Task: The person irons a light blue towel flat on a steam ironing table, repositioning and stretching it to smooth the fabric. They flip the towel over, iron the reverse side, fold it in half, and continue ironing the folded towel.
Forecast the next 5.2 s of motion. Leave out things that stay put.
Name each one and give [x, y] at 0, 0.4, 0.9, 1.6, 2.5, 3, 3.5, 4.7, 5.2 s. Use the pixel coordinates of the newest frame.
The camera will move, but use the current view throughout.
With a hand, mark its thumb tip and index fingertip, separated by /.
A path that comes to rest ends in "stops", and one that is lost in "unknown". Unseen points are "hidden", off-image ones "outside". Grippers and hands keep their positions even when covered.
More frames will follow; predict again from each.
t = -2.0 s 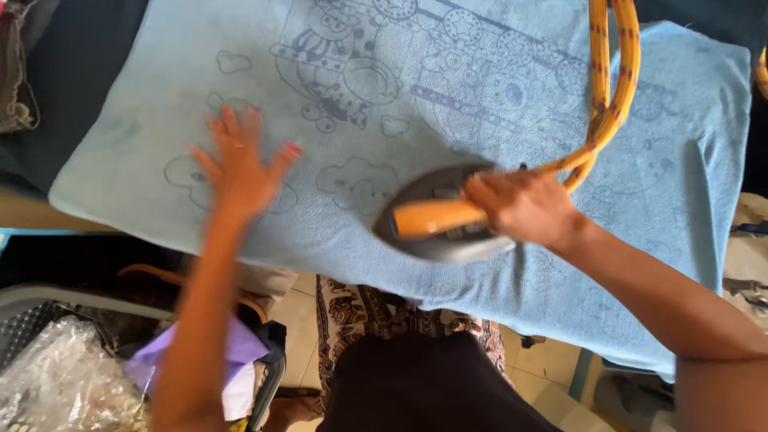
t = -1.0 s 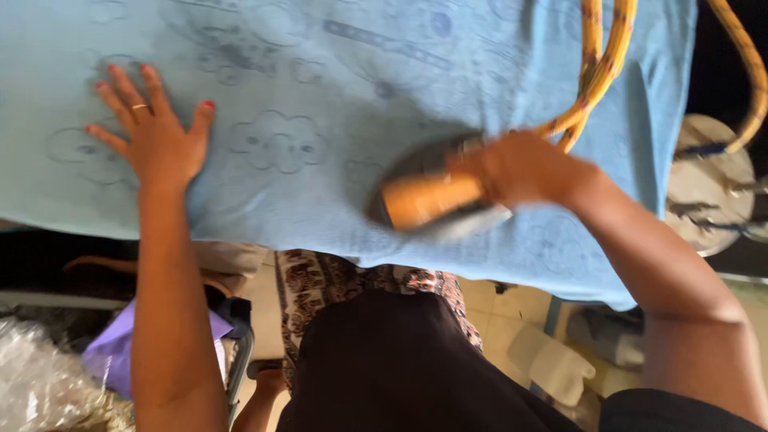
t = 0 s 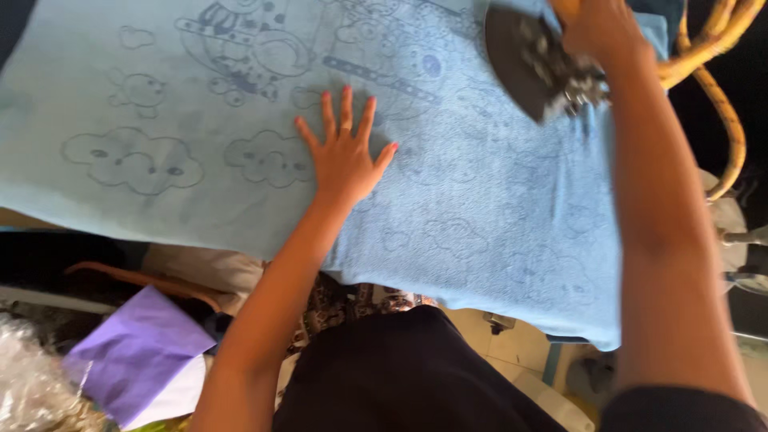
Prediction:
light blue towel: [306, 102] [306, 102] [306, 102] [306, 102] [328, 163] [348, 191] [348, 169] [384, 100] [390, 144]
steam iron with orange handle and hose: [526, 177] [537, 228] [585, 50] outside stops
left hand: [394, 142]/[370, 92] [384, 34]/outside [369, 40]/outside [376, 38]/outside [315, 83]/[331, 40] [172, 134]/[177, 71] [86, 79]/[61, 78] [79, 130]/[80, 95] unknown

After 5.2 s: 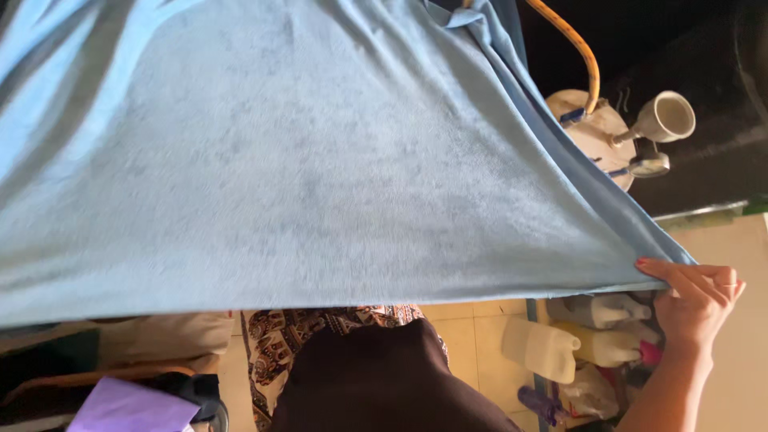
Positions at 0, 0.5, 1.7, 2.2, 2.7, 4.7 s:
light blue towel: [312, 156] [289, 158] hidden [253, 125] [252, 150] [252, 150]
right hand: [670, 290]/[641, 269] [568, 230]/[563, 210] [373, 197]/[365, 163] [347, 181]/[338, 151] [450, 173]/[453, 149] [447, 215]/[452, 167]

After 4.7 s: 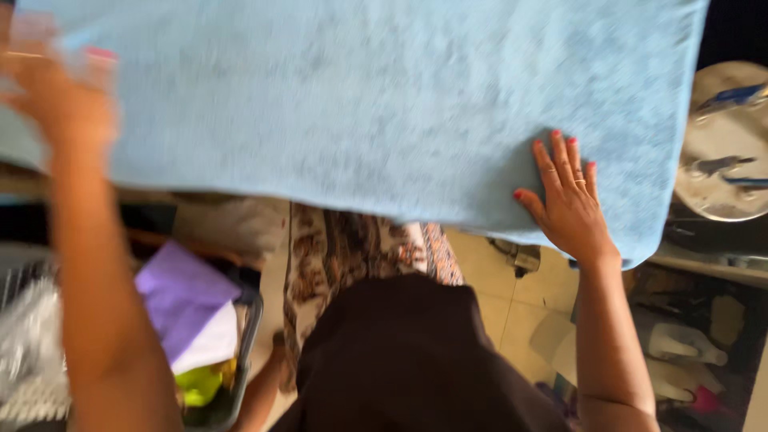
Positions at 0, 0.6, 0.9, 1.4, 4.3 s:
steam iron with orange handle and hose: outside outside outside outside [552, 29]
left hand: [127, 64]/[52, 13] outside [545, 12]/outside [542, 13]/outside [286, 109]/[249, 58]
right hand: [522, 192]/[547, 140] [584, 3]/outside outside outside [603, 13]/outside

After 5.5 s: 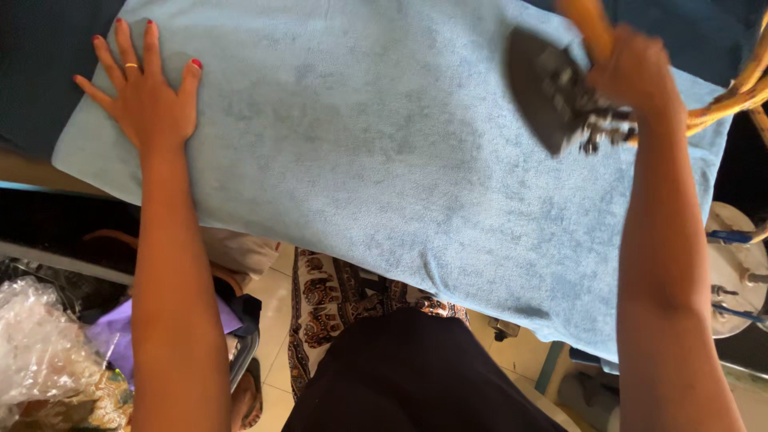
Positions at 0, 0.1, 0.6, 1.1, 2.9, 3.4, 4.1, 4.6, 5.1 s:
steam iron with orange handle and hose: [562, 82] [535, 107] [422, 200] hidden outside [211, 78] [332, 192] [421, 136] outside
left hand: [197, 60]/[148, 17] [196, 62]/[148, 20] [193, 66]/[147, 22] [194, 57]/[145, 10] [195, 62]/[146, 20] [87, 109]/[62, 117] [65, 97]/[36, 100] [193, 113]/[160, 82] [280, 128]/[256, 84]
right hand: [587, 63]/[608, 44] [570, 96]/[582, 76] [460, 185]/[470, 173] unknown

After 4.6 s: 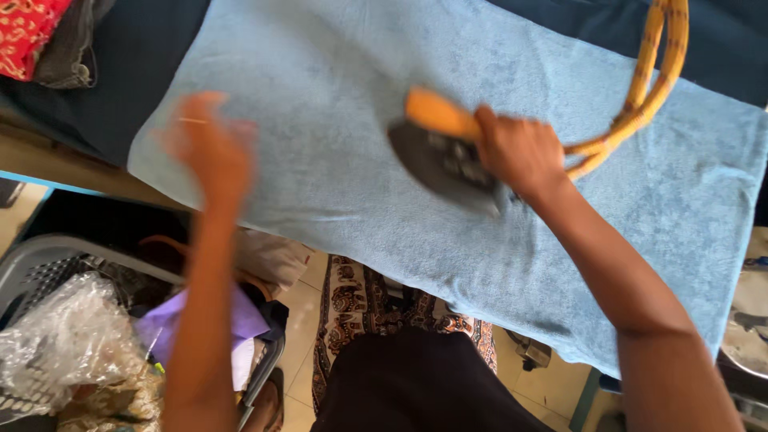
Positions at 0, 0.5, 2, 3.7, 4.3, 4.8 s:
steam iron with orange handle and hose: [450, 154] [388, 18] [568, 131] hidden [629, 199] [646, 35]
left hand: [248, 130]/[223, 103] [320, 144]/[302, 106] [413, 207]/[375, 156] [516, 214]/[511, 167] [507, 189]/[505, 144] [504, 189]/[505, 147]
right hand: [486, 132]/[487, 124] outside [608, 107]/[604, 85] unknown

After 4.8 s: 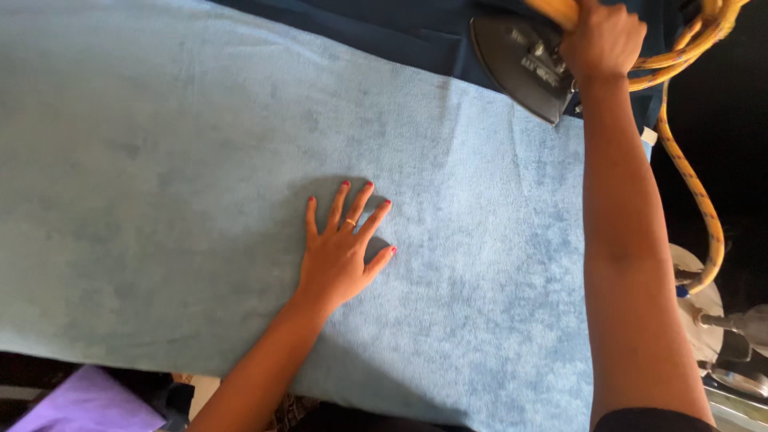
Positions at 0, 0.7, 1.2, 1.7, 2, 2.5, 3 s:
light blue towel: [276, 210] [276, 210] [276, 210] [345, 238] [335, 227] [334, 260] [311, 219]
steam iron with orange handle and hose: [528, 58] [544, 47] stops
left hand: [392, 249]/[386, 203] [390, 240]/[385, 199] [374, 191]/[372, 151] [321, 317]/[316, 286] [447, 393]/[460, 372] [526, 430]/[540, 356] [453, 345]/[448, 318]
right hand: [581, 21]/[586, 7] [444, 112]/[456, 66] [455, 195]/[467, 153] [613, 402]/[594, 393] [598, 429]/[586, 415] [519, 405]/[534, 395] [639, 164]/[649, 159]

